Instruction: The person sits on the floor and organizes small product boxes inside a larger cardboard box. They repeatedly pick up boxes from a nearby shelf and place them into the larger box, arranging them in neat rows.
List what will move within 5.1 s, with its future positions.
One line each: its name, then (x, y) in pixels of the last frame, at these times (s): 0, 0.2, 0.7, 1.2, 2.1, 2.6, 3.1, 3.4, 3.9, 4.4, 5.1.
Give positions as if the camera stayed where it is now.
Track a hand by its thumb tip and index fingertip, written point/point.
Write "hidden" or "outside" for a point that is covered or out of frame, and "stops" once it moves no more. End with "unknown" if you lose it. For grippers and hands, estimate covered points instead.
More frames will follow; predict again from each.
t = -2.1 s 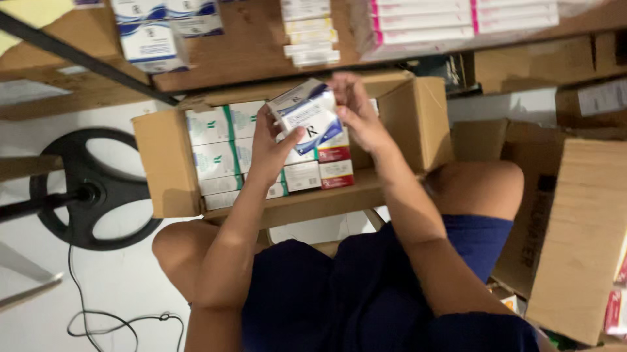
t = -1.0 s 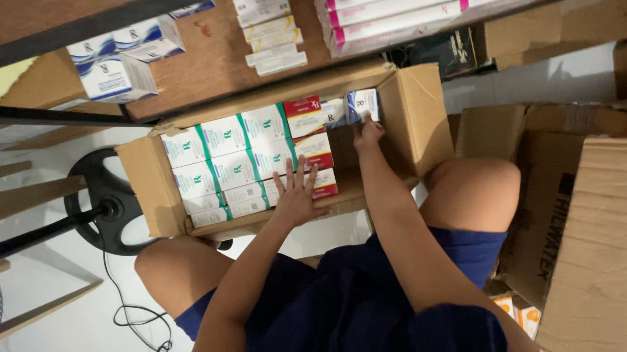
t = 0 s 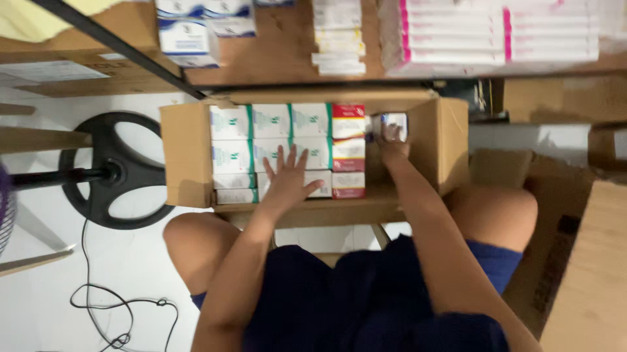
white and blue Rx box: (186, 42) (186, 42) (206, 54) (251, 67) (384, 131) (383, 117) (383, 123) stops
white and blue Rx box: (230, 16) (230, 16) (230, 16) (230, 16) (230, 16) (230, 16) (230, 16) (230, 16) (254, 25) (294, 47) (411, 127)
left hand: (324, 183)/(305, 149) (320, 166)/(303, 133) (227, 104)/(199, 90) (237, 106)/(206, 92) (317, 154)/(309, 132) (326, 142)/(317, 120) (327, 142)/(320, 121) (324, 140)/(315, 116) (273, 104)/(254, 84) (281, 109)/(265, 88) (299, 109)/(283, 91)
right hand: (381, 147)/(380, 131) (393, 115)/(398, 104) (227, 84)/(213, 51) (267, 90)/(276, 66) (385, 135)/(390, 137) (373, 129)/(389, 134) (384, 133)/(396, 144) (357, 83)/(364, 74) (271, 50)/(262, 18) (302, 82)/(321, 45) (413, 131)/(409, 130)

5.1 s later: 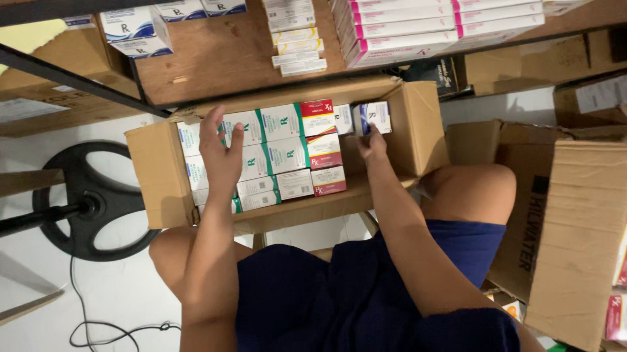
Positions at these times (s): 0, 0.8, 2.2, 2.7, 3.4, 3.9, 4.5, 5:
white and blue Rx box: (135, 30) (135, 30) (345, 122) (337, 118) (337, 107) (337, 115) stops
white and blue Rx box: (224, 7) (224, 7) (224, 7) (224, 7) hidden hidden (358, 125) (340, 165)
left hand: (240, 126)/(221, 109) (212, 123)/(191, 108) (340, 165)/(335, 140) (345, 152)/(338, 124) (229, 41)/(213, 8) (235, 42)/(217, 3) (349, 140)/(327, 102) (344, 150)/(326, 122)
right hand: (373, 122)/(370, 122) (191, 85)/(175, 49) (365, 126)/(360, 129) (350, 129)/(358, 135) (335, 109)/(347, 97) (335, 120)/(341, 107) (361, 130)/(360, 111) (334, 161)/(336, 166)

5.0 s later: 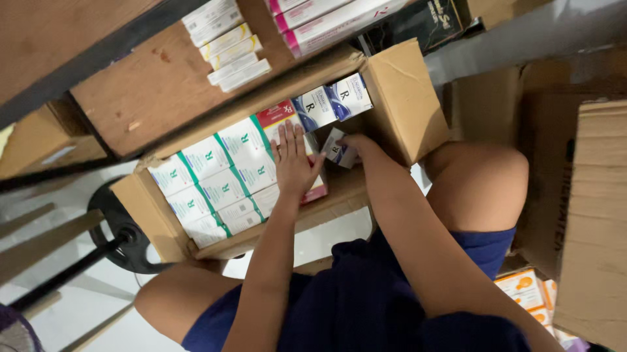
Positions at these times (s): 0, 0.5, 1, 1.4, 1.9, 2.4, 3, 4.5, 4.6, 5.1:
white and blue Rx box: (340, 149) (330, 137) (322, 137) hidden hidden hidden (311, 131) stops
white and blue Rx box: hidden hidden hidden hidden hidden (232, 134) (348, 138) (344, 128) (346, 121) hidden
left hand: (323, 152)/(295, 124) (324, 152)/(294, 126) (323, 156)/(293, 128) (169, 80)/(129, 64) (146, 76)/(118, 53) (236, 156)/(214, 111) (320, 160)/(295, 131) (316, 161)/(291, 131) (318, 159)/(292, 129) (189, 88)/(157, 72)
right hand: (334, 143)/(339, 145) (331, 147)/(333, 147) (330, 137)/(329, 125) (305, 130)/(316, 129) (248, 161)/(238, 140) (250, 160)/(231, 111) (346, 124)/(360, 131) (328, 126)/(331, 130) (326, 125)/(329, 129) (264, 124)/(263, 107)

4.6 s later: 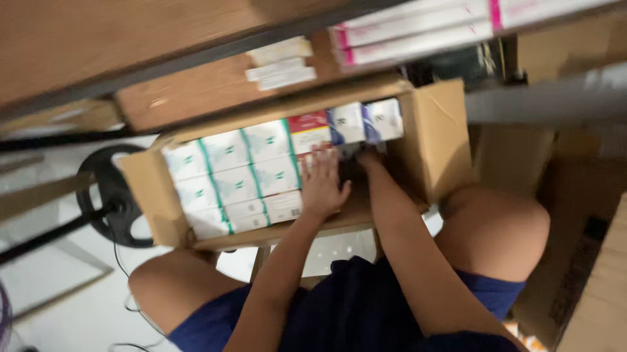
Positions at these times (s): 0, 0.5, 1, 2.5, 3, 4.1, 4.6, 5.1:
white and blue Rx box: (374, 148) hidden hidden (387, 140) (387, 140) (387, 140) (387, 140) hidden
white and blue Rx box: hidden hidden hidden (355, 146) (357, 138) (383, 165) stops
white and blue Rx box: hidden hidden hidden hidden hidden hidden (316, 160) (378, 161)
left hand: (348, 182)/(331, 148) (244, 88)/(218, 67) (168, 31)/(141, 32) (368, 186)/(352, 151) (365, 188)/(349, 149) (244, 52)/(216, 24) (314, 182)/(310, 131) (358, 193)/(337, 156)
right hand: (354, 147)/(355, 150) (308, 139)/(310, 123) (231, 157)/(221, 135) (358, 148)/(367, 149) (356, 145)/(365, 143) (352, 158)/(361, 137) (317, 177)/(331, 136) (385, 160)/(381, 170)

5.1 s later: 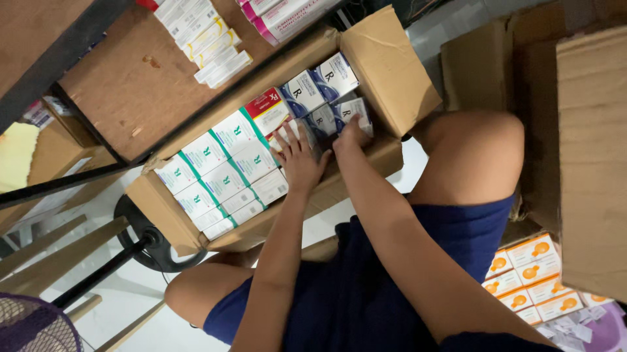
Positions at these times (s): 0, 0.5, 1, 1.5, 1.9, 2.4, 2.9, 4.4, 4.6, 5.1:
white and blue Rx box: (352, 116) (358, 109) (357, 101) hidden hidden hidden hidden hidden hidden hidden
white and blue Rx box: hidden hidden hidden hidden hidden hidden (218, 142) (328, 98) (325, 104) (325, 104)
white and blue Rx box: hidden hidden hidden hidden (92, 79) (92, 79) hidden hidden hidden (99, 90)
left hand: (330, 154)/(298, 126) (330, 152)/(302, 125) (328, 151)/(300, 123) (293, 156)/(262, 128) (187, 205)/(153, 204) (178, 197)/(145, 196) (237, 188)/(184, 154) (304, 146)/(275, 124) (239, 163)/(205, 152) (171, 197)/(140, 197)
right hand: (357, 114)/(360, 124) (365, 107)/(386, 117) (347, 96)/(358, 106) (270, 108)/(278, 87) (176, 100)/(155, 79) (139, 47)/(129, 11) (237, 129)/(215, 89) (313, 98)/(329, 65) (259, 140)/(247, 112) (102, 100)/(66, 64)

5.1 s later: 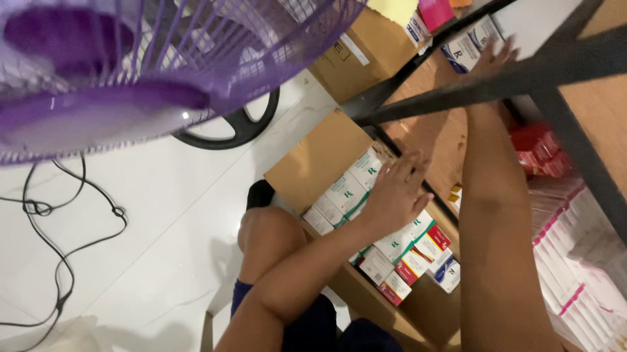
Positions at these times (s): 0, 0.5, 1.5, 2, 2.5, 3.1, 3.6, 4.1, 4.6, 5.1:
white and blue Rx box: (462, 54) (498, 76) (427, 265) (425, 252) (428, 257) (424, 261) stops
bunch of slim white and yellow boxes: (507, 200) (507, 200) (507, 200) (507, 200) (507, 200) (507, 200) (507, 200) (507, 200) (498, 187) (510, 226)
left hand: (432, 196)/(427, 158) (458, 197)/(453, 159) (422, 274)/(442, 252) (425, 272)/(442, 252) (423, 272)/(442, 252) (499, 219)/(529, 197) (503, 152)/(519, 127) (478, 197)/(514, 184) (466, 183)/(508, 166) (468, 216)/(514, 201)
right hand: (455, 57)/(498, 35) (480, 97)/(518, 88) (428, 267)/(431, 277) (422, 257)/(419, 255) (429, 253)/(424, 252) (511, 290)/(522, 280) (516, 283)/(536, 276) (525, 292)/(545, 286) (534, 298)/(554, 294) (540, 302)/(558, 300)

